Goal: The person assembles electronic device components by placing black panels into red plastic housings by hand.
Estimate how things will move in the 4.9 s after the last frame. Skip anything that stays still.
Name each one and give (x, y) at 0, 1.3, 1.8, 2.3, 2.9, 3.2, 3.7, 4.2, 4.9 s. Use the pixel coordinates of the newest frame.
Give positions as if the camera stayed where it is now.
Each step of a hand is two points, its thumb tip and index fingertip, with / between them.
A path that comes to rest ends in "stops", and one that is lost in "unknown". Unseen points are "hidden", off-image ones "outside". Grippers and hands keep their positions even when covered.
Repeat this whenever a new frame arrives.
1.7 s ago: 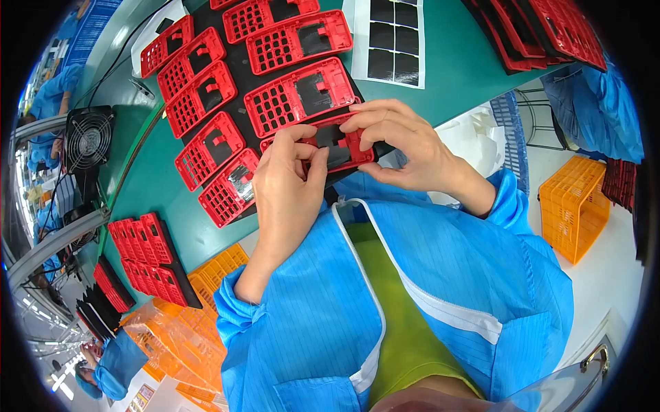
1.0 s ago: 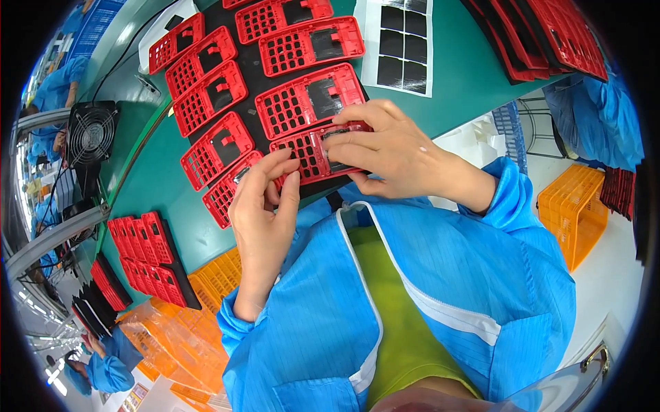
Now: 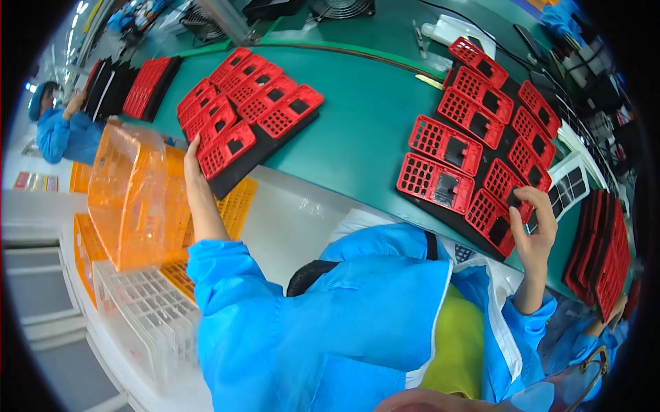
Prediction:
black foam tray of red housings: (245, 111) (474, 150) (480, 155) (479, 153) (473, 151) (468, 147) stops
white backing sheet of black panels: (562, 191) (562, 191) (562, 191) (562, 191) (562, 191) (562, 191) (594, 162) (537, 153) (622, 180)
red plastic housing: (227, 150) (465, 174) (449, 176) stops
left hand: (197, 135)/(204, 131) (442, 104)/(442, 94) (411, 93)/(395, 67) (421, 20)/(425, 19) (454, 47)/(448, 39) (478, 85)/(480, 70) (524, 82)/(524, 81) (537, 113)/(539, 118) (545, 229)/(555, 231)
right hand: (514, 209)/(520, 194) (560, 203)/(568, 194) (555, 207)/(548, 185) (573, 153)/(574, 144) (553, 112)/(549, 102) (566, 189)/(586, 202) (603, 173)/(596, 163) (561, 140)/(553, 129) unknown

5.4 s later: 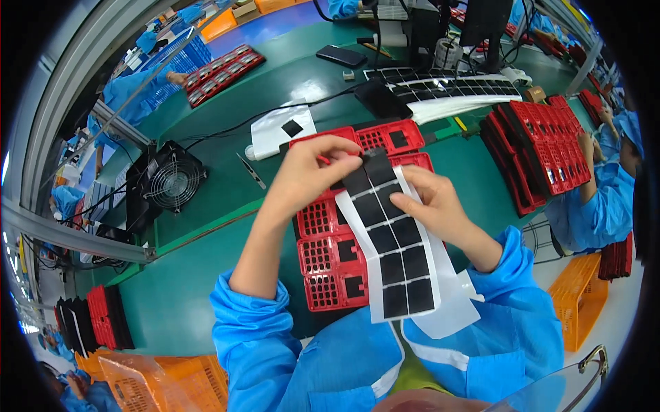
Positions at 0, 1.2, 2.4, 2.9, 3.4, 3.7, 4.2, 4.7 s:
white backing sheet of black panels: (394, 242) (389, 216) (394, 232) (394, 234) (394, 235) (395, 234) (393, 231) (401, 232)
small black panel: hidden (360, 146) (331, 149) stops
small black panel: hidden hidden hidden hidden hidden hidden (320, 160) (325, 187)
left hand: (356, 163)/(356, 151) (354, 157)/(317, 106) (322, 150)/(315, 140) (324, 152)/(314, 142) (323, 154)/(313, 145) (317, 167)/(310, 152) (311, 167)/(303, 158) (316, 191)/(309, 176)
right hand: (393, 197)/(384, 176) (369, 157)/(374, 100) (351, 153)/(337, 112) (354, 149)/(334, 115) (354, 151)/(331, 119) (354, 154)/(329, 123) (343, 192)/(323, 151) (360, 191)/(347, 161)

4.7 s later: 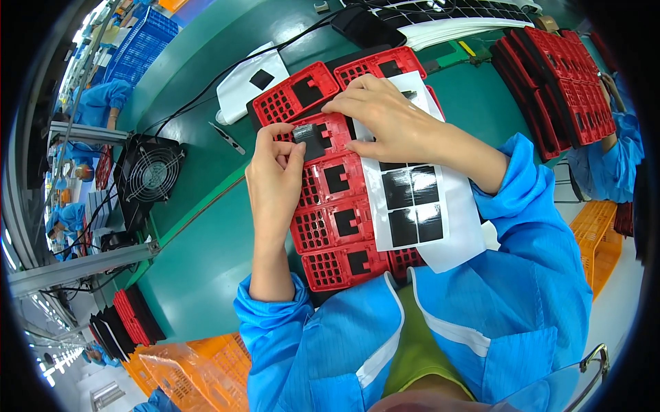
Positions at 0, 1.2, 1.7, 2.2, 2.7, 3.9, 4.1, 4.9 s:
white backing sheet of black panels: (408, 180) (414, 179) (406, 161) (402, 167) (416, 161) (479, 59) (485, 73) (485, 73)
small black panel: hidden hidden hidden hidden hidden (334, 143) (355, 142) (314, 162)
left hand: (300, 148)/(288, 132) (297, 179)/(286, 158) (322, 153)/(317, 140) (346, 97)/(355, 97) (348, 112)/(350, 115) (323, 148)/(319, 141) (336, 152)/(332, 147) (320, 183)/(307, 166)
right hand: (353, 140)/(331, 106) (350, 144)/(312, 128) (417, 118)/(424, 58) (406, 127)/(412, 40) (402, 122)/(398, 87) (481, 27)/(493, 13) (438, 92)/(442, 38) (347, 186)/(337, 109)

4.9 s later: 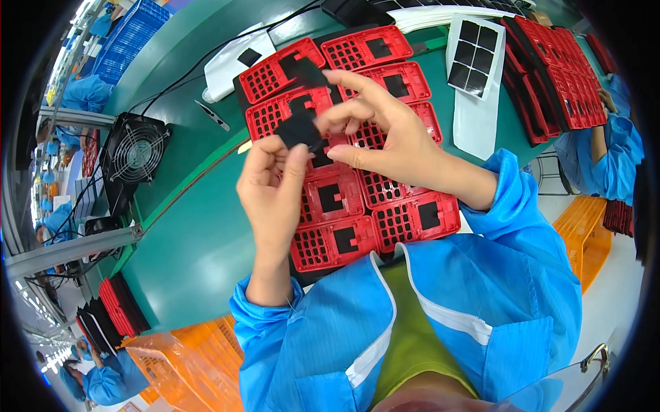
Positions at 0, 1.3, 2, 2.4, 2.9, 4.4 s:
small black panel: (299, 132) (319, 159) (321, 161) hidden hidden (317, 152)
small black panel: (311, 73) (306, 114) (298, 127) (278, 146) (273, 131) (331, 207)
left hand: (305, 153)/(291, 137) (311, 172)/(289, 138) (311, 194)/(287, 153) (306, 204)/(310, 176) (336, 194)/(328, 156) (322, 204)/(311, 192)
right hand: (332, 154)/(323, 77) (350, 163)/(321, 112) (354, 164)/(309, 133) (324, 166)/(284, 152) (315, 168)/(289, 137) (364, 208)/(350, 181)

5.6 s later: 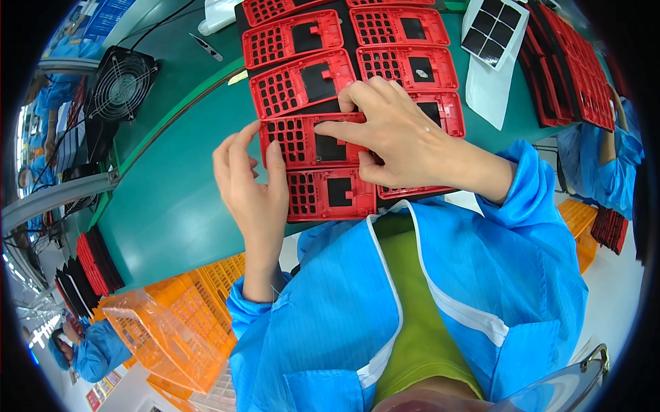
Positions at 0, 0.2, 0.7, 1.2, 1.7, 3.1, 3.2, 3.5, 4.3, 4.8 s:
white backing sheet of black panels: (492, 31) (492, 31) (497, 31) (450, 20) (403, 62) outside outside outside (492, 32) (492, 32)
small black panel: (330, 142) (327, 141) (323, 125) stops
small black panel: hidden hidden hidden hidden hidden (353, 26) (331, 39) (319, 76) (297, 112) (342, 141)
left hand: (273, 146)/(255, 127) (281, 152)/(261, 128) (339, 210)/(313, 138) (266, 64)/(270, 41) (376, 11)/(384, 17) outside (319, 3)/outside (316, 49)/(322, 40) (311, 90)/(281, 7) (336, 159)/(318, 122)
right hand: (362, 157)/(337, 135) (353, 161)/(323, 146) (499, 38)/(530, 28) (445, 8)/outside (428, 71)/(407, 50) unknown

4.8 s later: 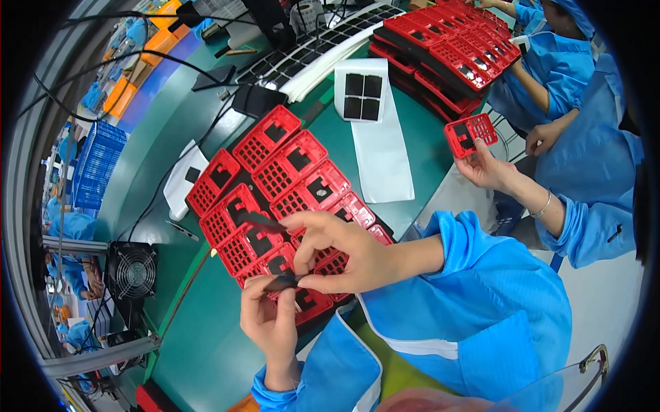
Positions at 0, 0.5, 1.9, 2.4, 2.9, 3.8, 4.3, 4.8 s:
red plastic housing: (307, 303) (307, 303) (307, 303) (307, 303) (307, 303) (293, 306) (295, 304) (381, 111)
small black panel: (282, 281) (284, 305) (303, 299) (304, 299) (301, 303) (302, 303) (299, 309) (401, 122)
small black panel: (262, 220) (289, 240) (266, 270) (268, 271) (268, 274) (264, 280) (265, 299) (451, 64)
left hand: (291, 289)/(265, 273) (287, 316)/(263, 303) (301, 309)/(283, 298) (303, 308)/(284, 299) (302, 310)/(283, 300) (267, 325)/(246, 318) (271, 317)/(260, 308) (233, 318)/(217, 303)
right hand: (306, 285)/(276, 226) (351, 297)/(301, 258) (331, 303)/(279, 283) (332, 303)/(280, 285) (332, 304)/(281, 288) (330, 301)/(277, 291) (328, 308)/(276, 308) (399, 156)/(442, 96)

